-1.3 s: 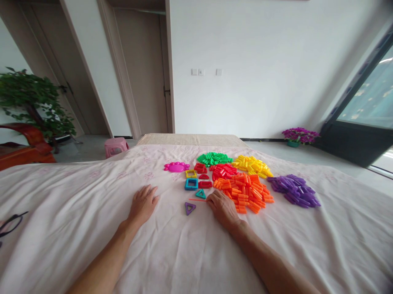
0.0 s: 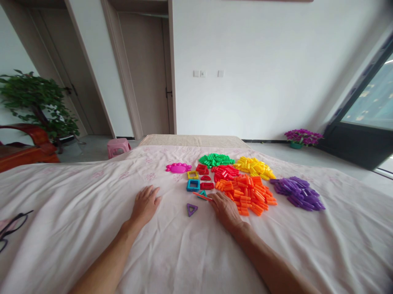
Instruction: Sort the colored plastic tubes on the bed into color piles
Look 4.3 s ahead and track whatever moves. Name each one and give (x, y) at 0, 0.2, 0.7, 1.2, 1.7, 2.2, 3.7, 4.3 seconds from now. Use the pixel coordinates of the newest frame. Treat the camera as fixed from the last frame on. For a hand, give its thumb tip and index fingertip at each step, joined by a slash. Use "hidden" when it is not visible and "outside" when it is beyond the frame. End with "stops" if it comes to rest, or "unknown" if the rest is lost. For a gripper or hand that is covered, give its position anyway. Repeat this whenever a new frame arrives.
thin orange stick: (202, 196) (202, 197) (200, 199) (199, 201) (199, 202) (200, 203) (189, 208) (189, 208)
blue square frame tiles: (193, 185) (193, 185) (193, 185) (193, 185) (193, 185) (193, 185) (165, 192) (163, 192)
pile of orange tubes: (247, 194) (247, 194) (247, 194) (247, 194) (247, 194) (247, 194) (245, 194) (211, 196)
right hand: (210, 201)/(208, 199) (210, 201)/(207, 198) (208, 203)/(207, 205) (208, 204)/(207, 207) (208, 203)/(207, 208) (212, 201)/(205, 192) (263, 175)/(259, 175) (220, 178)/(219, 175)

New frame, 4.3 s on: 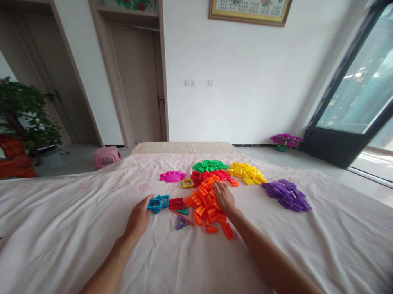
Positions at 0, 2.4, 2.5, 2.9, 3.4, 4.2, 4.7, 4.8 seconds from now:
pink crab-shaped toy plate: (173, 176) hidden hidden (192, 176) (204, 185) (229, 174) (213, 177) (208, 177)
pile of orange tubes: (208, 204) (184, 211) stops
pile of red tubes: (216, 176) (216, 176) (216, 176) (216, 176) (216, 176) (216, 176) (205, 183) (202, 184)
right hand: (215, 185)/(214, 182) (212, 194)/(209, 196) (212, 194)/(209, 195) (217, 193)/(214, 182) (215, 194)/(211, 187) (235, 178)/(233, 176) (220, 183)/(217, 180) (217, 184)/(213, 181)

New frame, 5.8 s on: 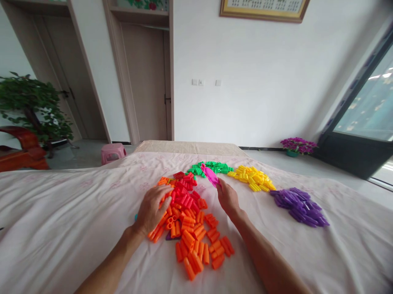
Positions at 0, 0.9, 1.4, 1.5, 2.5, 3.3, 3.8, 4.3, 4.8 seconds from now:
pink crab-shaped toy plate: (211, 176) (206, 182) (213, 182) (213, 182) (219, 171) (228, 161) (213, 166) (215, 160) (194, 160)
pile of orange tubes: (184, 229) (167, 218) (163, 219) (164, 215) (164, 223) stops
pile of green tubes: (210, 168) (210, 168) (210, 168) (210, 168) (210, 168) (210, 168) (204, 172) (204, 184) (200, 179)
left hand: (170, 200)/(175, 192) (175, 212)/(182, 210) (233, 249)/(228, 232) (223, 230)/(219, 219) (144, 190)/(148, 189) unknown
right hand: (217, 185)/(215, 181) (214, 190)/(211, 186) (219, 187)/(217, 187) (219, 187)/(217, 187) (223, 177)/(221, 175) (234, 167)/(231, 165) (220, 171)/(218, 169) (222, 166)/(220, 163) (201, 163)/(199, 162)

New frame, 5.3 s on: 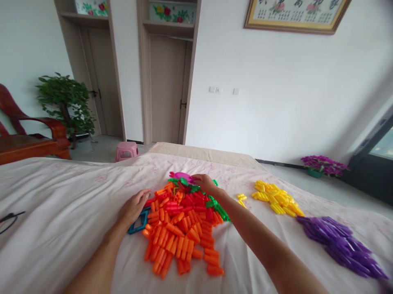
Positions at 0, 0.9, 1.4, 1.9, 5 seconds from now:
pink crab-shaped toy plate: (182, 177) (235, 190) (207, 186) hidden (204, 196)
pile of green tubes: (200, 192) (208, 197) (191, 193) (175, 191) (175, 191)
left hand: (147, 194)/(150, 192) (149, 196)/(153, 192) (150, 196)/(153, 191) (148, 195)/(152, 190) (200, 237)/(192, 207)
right hand: (193, 182)/(188, 181) (245, 201)/(242, 196) (214, 198)/(211, 194) unknown

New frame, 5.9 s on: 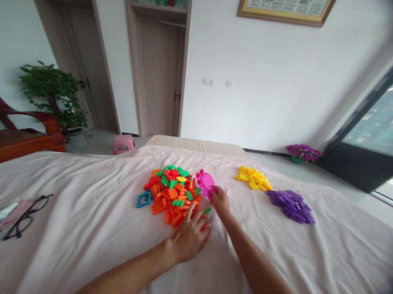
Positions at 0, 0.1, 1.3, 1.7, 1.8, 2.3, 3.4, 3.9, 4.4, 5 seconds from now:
pink crab-shaped toy plate: (206, 183) (217, 184) (312, 193) (293, 194) (290, 194) (250, 186) (264, 173) (235, 167) (206, 168) (230, 162)
pile of purple tubes: (291, 205) (291, 205) (291, 205) (288, 204) (287, 204) (244, 200) (214, 201) stops
pile of yellow tubes: (254, 178) (254, 178) (254, 178) (254, 178) (254, 178) (254, 178) (244, 175) (230, 176) (208, 180) (210, 179)
left hand: (209, 241)/(216, 234) (200, 220)/(210, 219) (142, 188)/(140, 189) (140, 189)/(139, 189) (141, 189)/(139, 189) (144, 188)/(142, 188) (142, 189)/(143, 189) unknown

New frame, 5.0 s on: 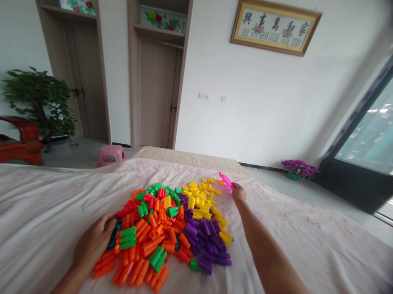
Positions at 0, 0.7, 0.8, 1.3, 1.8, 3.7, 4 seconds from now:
pink crab-shaped toy plate: (226, 180) (185, 189) (202, 188) (222, 207) (212, 228) hidden (187, 191)
pile of purple tubes: (204, 238) (204, 238) (204, 238) (204, 238) (210, 256) (170, 231) (170, 231)
pile of yellow tubes: (203, 201) (198, 208) (200, 210) (200, 210) (197, 207) (170, 202) (172, 199)
left hand: (113, 218)/(117, 216) (114, 218)/(117, 214) (114, 218)/(117, 214) (170, 257)/(177, 235) (205, 258)/(208, 235) (117, 208)/(121, 202) (118, 208)/(122, 203)
right hand: (232, 187)/(230, 184) (200, 194)/(195, 191) (215, 195)/(211, 190) (230, 217)/(229, 208) (210, 229)/(207, 223) unknown

